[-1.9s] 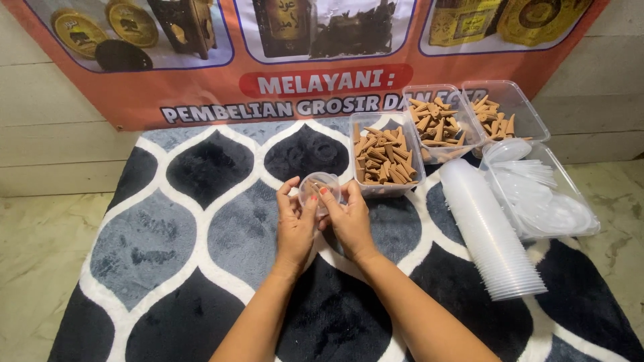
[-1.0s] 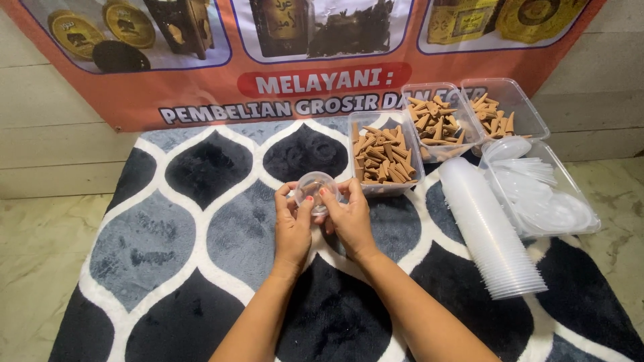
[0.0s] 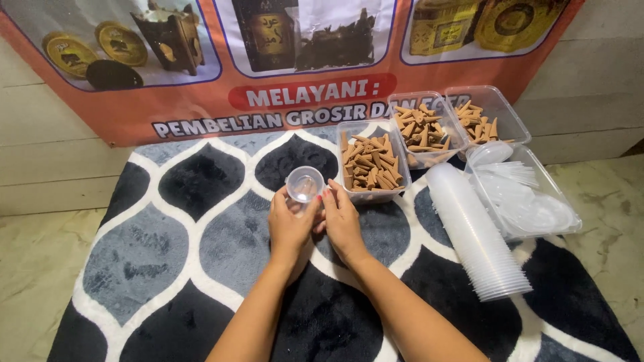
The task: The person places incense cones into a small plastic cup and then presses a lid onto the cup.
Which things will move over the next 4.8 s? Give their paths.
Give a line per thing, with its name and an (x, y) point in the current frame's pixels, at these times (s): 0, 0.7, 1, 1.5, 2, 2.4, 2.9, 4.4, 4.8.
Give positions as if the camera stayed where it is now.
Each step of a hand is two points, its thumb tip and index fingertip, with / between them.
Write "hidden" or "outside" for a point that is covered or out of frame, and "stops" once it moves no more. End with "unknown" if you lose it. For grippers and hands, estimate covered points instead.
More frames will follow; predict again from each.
small clear plastic cup with lid and cones: (305, 186) (321, 136) (329, 129) (354, 122) (369, 120) stops
small clear plastic cup: hidden hidden hidden hidden hidden hidden hidden (489, 309) (344, 226)
clear rectangular tub full of incense cones: (371, 162) (371, 162) (371, 162) (371, 162) (372, 161) (374, 166) (377, 170) (383, 180) (383, 180)
left hand: (321, 198)/(292, 189) (329, 144)/(304, 136) (335, 140)/(322, 133) (329, 122)/(334, 119) (330, 117)/(342, 110) (337, 133)/(349, 137) (341, 144)/(356, 148) (351, 255)/(336, 181) (362, 246)/(348, 204)
right hand: (325, 190)/(326, 182) (322, 198)/(322, 190) (322, 200)/(322, 192) (321, 198)/(320, 193) (322, 198)/(320, 192) (327, 204)/(327, 194) (423, 276)/(420, 265) (467, 337)/(469, 332) (365, 253)/(359, 246)

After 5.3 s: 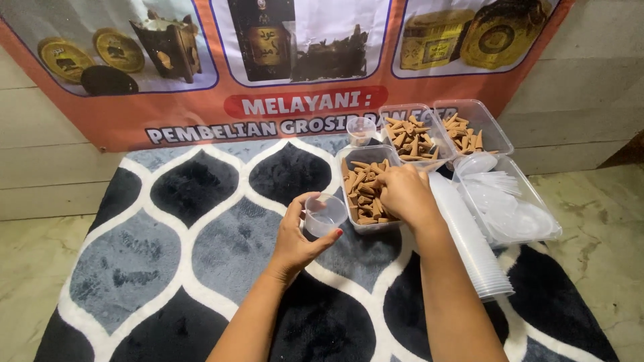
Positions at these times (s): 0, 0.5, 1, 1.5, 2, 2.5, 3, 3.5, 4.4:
right hand: (388, 187)/(378, 193) (387, 189)/(379, 197) (387, 192)/(374, 198) (336, 225)/(328, 232) (333, 224)/(325, 233) (386, 196)/(371, 201) (380, 196)/(366, 204) (342, 219)/(333, 229) (382, 204)/(373, 213)

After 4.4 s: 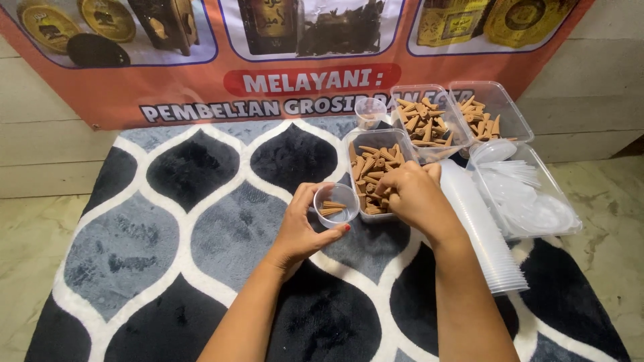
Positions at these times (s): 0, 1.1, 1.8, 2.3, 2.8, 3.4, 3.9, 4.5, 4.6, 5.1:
right hand: (393, 192)/(382, 201) (360, 192)/(368, 191) (339, 225)/(344, 221) (341, 203)/(342, 202) (376, 186)/(378, 183) (368, 193)/(374, 190) (347, 201)/(354, 199) (341, 210)/(344, 205) (343, 203)/(342, 198) (412, 183)/(419, 193)

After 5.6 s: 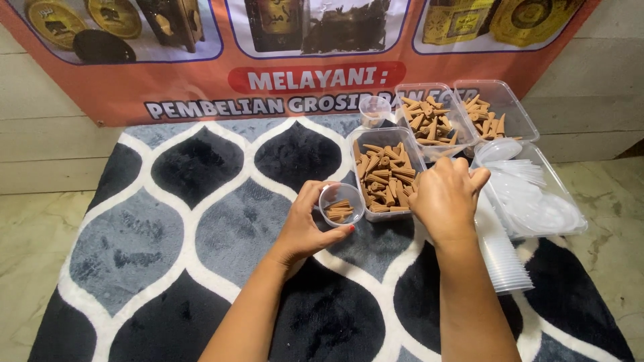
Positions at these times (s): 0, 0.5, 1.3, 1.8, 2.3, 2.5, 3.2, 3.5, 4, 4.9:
small clear plastic cup: (341, 204) (343, 205) (340, 207) (342, 207) (342, 206) (342, 206) (337, 202) (331, 199) (338, 206) (325, 192)
round clear plastic lid: hidden hidden hidden hidden hidden hidden (384, 166) (339, 195) (342, 203) (325, 190)
left hand: (353, 230)/(339, 185) (354, 231)/(342, 187) (348, 235)/(342, 191) (352, 230)/(343, 189) (351, 230)/(343, 188) (351, 230)/(342, 188) (349, 227)/(334, 184) (344, 223)/(330, 180) (348, 229)/(339, 180) (319, 185)/(318, 168)
right hand: (420, 186)/(426, 195) (390, 185)/(397, 184) (343, 213)/(349, 212) (441, 160)/(444, 155) (516, 186)/(501, 181) (502, 183)/(509, 172) (401, 158)/(401, 151) (354, 181)/(351, 174) (352, 187)/(348, 182) (337, 181)/(340, 164)

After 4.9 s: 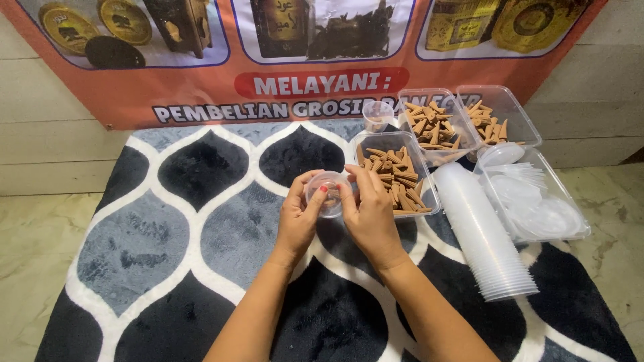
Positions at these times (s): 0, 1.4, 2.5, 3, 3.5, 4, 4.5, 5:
left hand: (323, 188)/(321, 171) (319, 185)/(311, 166) (310, 185)/(308, 167) (313, 194)/(308, 175) (309, 188)/(306, 168) (311, 191)/(307, 176) (322, 195)/(307, 181) (326, 199)/(305, 172)
right hand: (340, 183)/(344, 168) (332, 186)/(331, 170) (322, 196)/(325, 164) (325, 191)/(338, 180) (319, 197)/(329, 175) (327, 192)/(338, 182) (330, 188)/(342, 170) (329, 188)/(336, 168)

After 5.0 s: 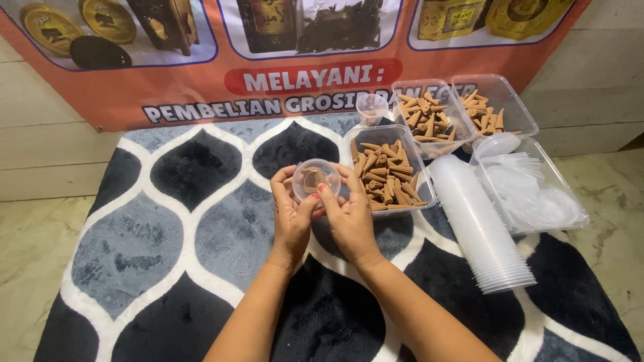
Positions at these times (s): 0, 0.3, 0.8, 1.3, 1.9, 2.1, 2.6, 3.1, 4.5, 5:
left hand: (318, 196)/(297, 169) (315, 193)/(294, 174) (301, 184)/(297, 170) (302, 186)/(296, 170) (306, 187)/(297, 171) (303, 184)/(302, 171) (305, 187)/(297, 172) (312, 190)/(300, 167) (297, 181)/(297, 170) (313, 186)/(302, 163)
right hand: (321, 184)/(328, 164) (319, 182)/(324, 161) (317, 185)/(328, 175) (320, 186)/(325, 165) (326, 184)/(331, 182) (316, 189)/(325, 166) (324, 185)/(328, 177) (317, 192)/(322, 182) (318, 192)/(335, 176) (326, 186)/(330, 175)

